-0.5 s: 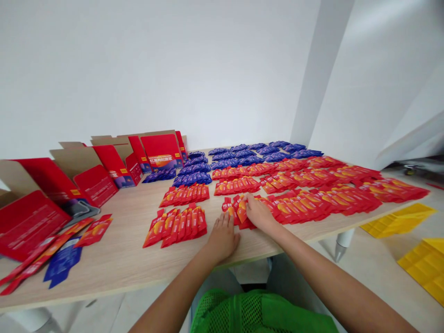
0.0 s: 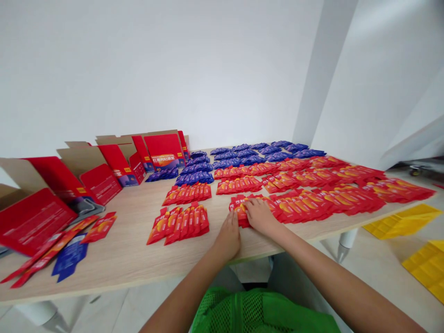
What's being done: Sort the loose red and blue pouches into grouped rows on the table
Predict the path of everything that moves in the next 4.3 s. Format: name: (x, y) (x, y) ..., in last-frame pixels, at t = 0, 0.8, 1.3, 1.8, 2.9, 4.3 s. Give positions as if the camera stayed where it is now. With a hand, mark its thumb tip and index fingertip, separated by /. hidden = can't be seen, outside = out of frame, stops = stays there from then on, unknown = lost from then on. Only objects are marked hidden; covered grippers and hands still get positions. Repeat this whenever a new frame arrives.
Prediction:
red pouch: (242, 214) (237, 216) (230, 215) stops
red pouch: (36, 256) (36, 256) (36, 256) (36, 256) (76, 231) (181, 177)
left hand: (235, 232)/(237, 213) (237, 237)/(236, 217) (203, 221)/(208, 210) (177, 237)/(175, 218) (116, 230)/(96, 227) (176, 188)/(172, 194)
right hand: (248, 209)/(245, 205) (239, 213)/(234, 207) (233, 218)/(232, 207) (202, 242)/(195, 221) (207, 232)/(197, 219) (209, 204)/(201, 186)

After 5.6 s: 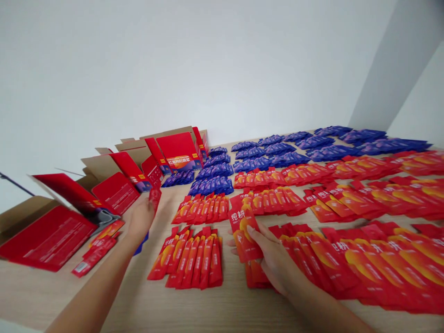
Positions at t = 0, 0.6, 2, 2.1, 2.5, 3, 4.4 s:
red pouch: (245, 229) (256, 218) (251, 231) (250, 231) (248, 234) (244, 242) (243, 237)
red pouch: (154, 197) (250, 214) hidden hidden hidden hidden hidden
red pouch: (94, 256) (94, 256) (122, 222) (148, 224) (227, 208) (229, 210) hidden
left hand: (155, 203)/(157, 202) (258, 242)/(256, 219) (132, 217)/(128, 217) (154, 213)/(152, 211) (239, 204)/(241, 203) (249, 220)/(242, 211) (115, 227)/(112, 230)
right hand: (245, 225)/(242, 220) (253, 222)/(244, 216) (248, 221)/(247, 221) (247, 224)/(246, 223) (247, 227)/(243, 213) (237, 235)/(240, 218) (239, 232)/(238, 226)

